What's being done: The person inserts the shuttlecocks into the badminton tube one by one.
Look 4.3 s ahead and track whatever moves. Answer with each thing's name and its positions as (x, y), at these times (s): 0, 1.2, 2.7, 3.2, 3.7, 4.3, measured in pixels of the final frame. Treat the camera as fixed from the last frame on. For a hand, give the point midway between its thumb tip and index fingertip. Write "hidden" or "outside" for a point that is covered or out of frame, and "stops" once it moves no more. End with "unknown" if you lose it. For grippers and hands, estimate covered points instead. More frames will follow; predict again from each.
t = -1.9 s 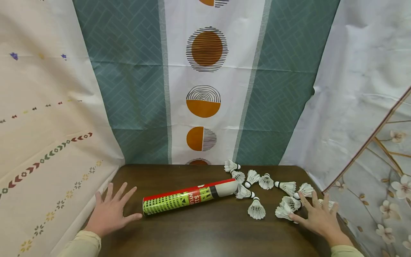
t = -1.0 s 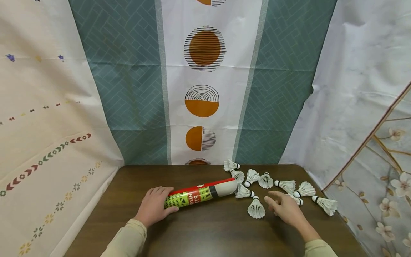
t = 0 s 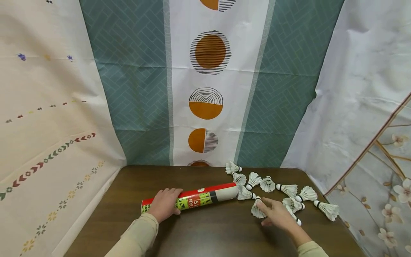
white shuttlecock: (259, 209) (260, 199) (246, 196) (245, 196) hidden hidden
right hand: (258, 201) (266, 194) (239, 193) stops

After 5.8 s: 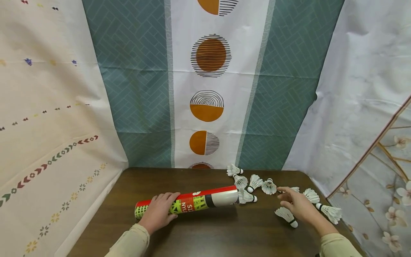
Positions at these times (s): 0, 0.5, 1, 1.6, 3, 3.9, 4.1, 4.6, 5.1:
white shuttlecock: (286, 216) (286, 216) (271, 196) (244, 193) (242, 193) hidden hidden hidden hidden
white shuttlecock: (296, 207) (296, 207) (296, 207) (296, 207) (296, 207) (300, 209) (301, 208) (261, 188) (245, 198)
white shuttlecock: (291, 190) (291, 190) (291, 190) (291, 190) (291, 190) (291, 190) (291, 190) (276, 191) (277, 191)
right hand: (276, 197) (279, 204) (275, 192) (247, 190) (237, 189) (290, 195) (291, 195) (269, 189) (246, 193)

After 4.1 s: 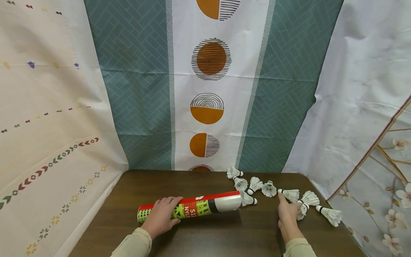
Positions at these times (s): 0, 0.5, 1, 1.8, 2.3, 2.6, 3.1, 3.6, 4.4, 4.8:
white shuttlecock: (301, 210) (261, 190) (245, 199) hidden hidden hidden hidden hidden hidden hidden
white shuttlecock: (330, 215) (330, 215) (330, 215) (330, 215) (330, 215) (330, 215) (330, 215) (331, 213) (304, 200) (270, 192)
white shuttlecock: (290, 194) (276, 193) stops
right hand: (291, 197) (269, 191) (246, 195) (237, 196) (237, 197) (243, 196) (308, 202) (336, 211) (318, 199) (279, 189)

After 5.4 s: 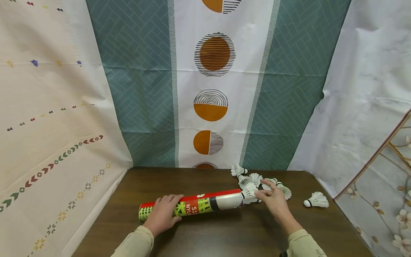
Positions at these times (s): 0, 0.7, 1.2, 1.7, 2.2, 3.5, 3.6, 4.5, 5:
white shuttlecock: (317, 201) (317, 201) (317, 201) (317, 201) (317, 201) (312, 203) (312, 205) (255, 200) (250, 199)
right hand: (256, 187) (242, 191) (240, 189) (239, 189) (238, 190) (324, 198) (321, 199) (259, 193) (243, 193)

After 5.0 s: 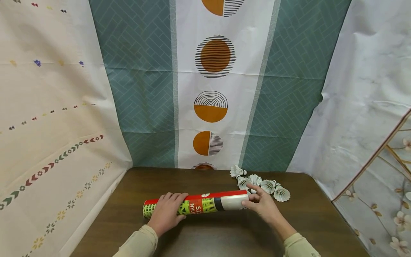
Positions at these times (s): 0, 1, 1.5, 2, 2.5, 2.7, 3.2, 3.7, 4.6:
white shuttlecock: (281, 193) (280, 192) (281, 192) (283, 191) (272, 190) (261, 193) (250, 197) hidden hidden
right hand: (242, 193) (269, 190) (279, 189) (285, 188) (283, 187) (272, 188) (247, 195) (241, 196) (271, 185)

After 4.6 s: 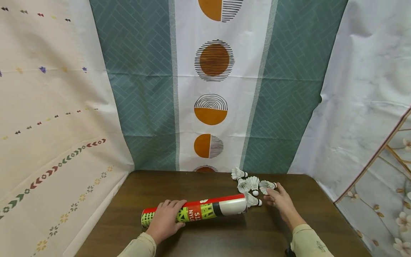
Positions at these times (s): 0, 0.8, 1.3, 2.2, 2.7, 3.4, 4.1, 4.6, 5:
white shuttlecock: (267, 187) (278, 186) (275, 196) (258, 200) (248, 202) hidden hidden hidden hidden
right hand: (272, 186) (285, 183) (289, 190) (261, 194) (242, 197) (232, 202) (254, 192) (249, 187) (253, 180)

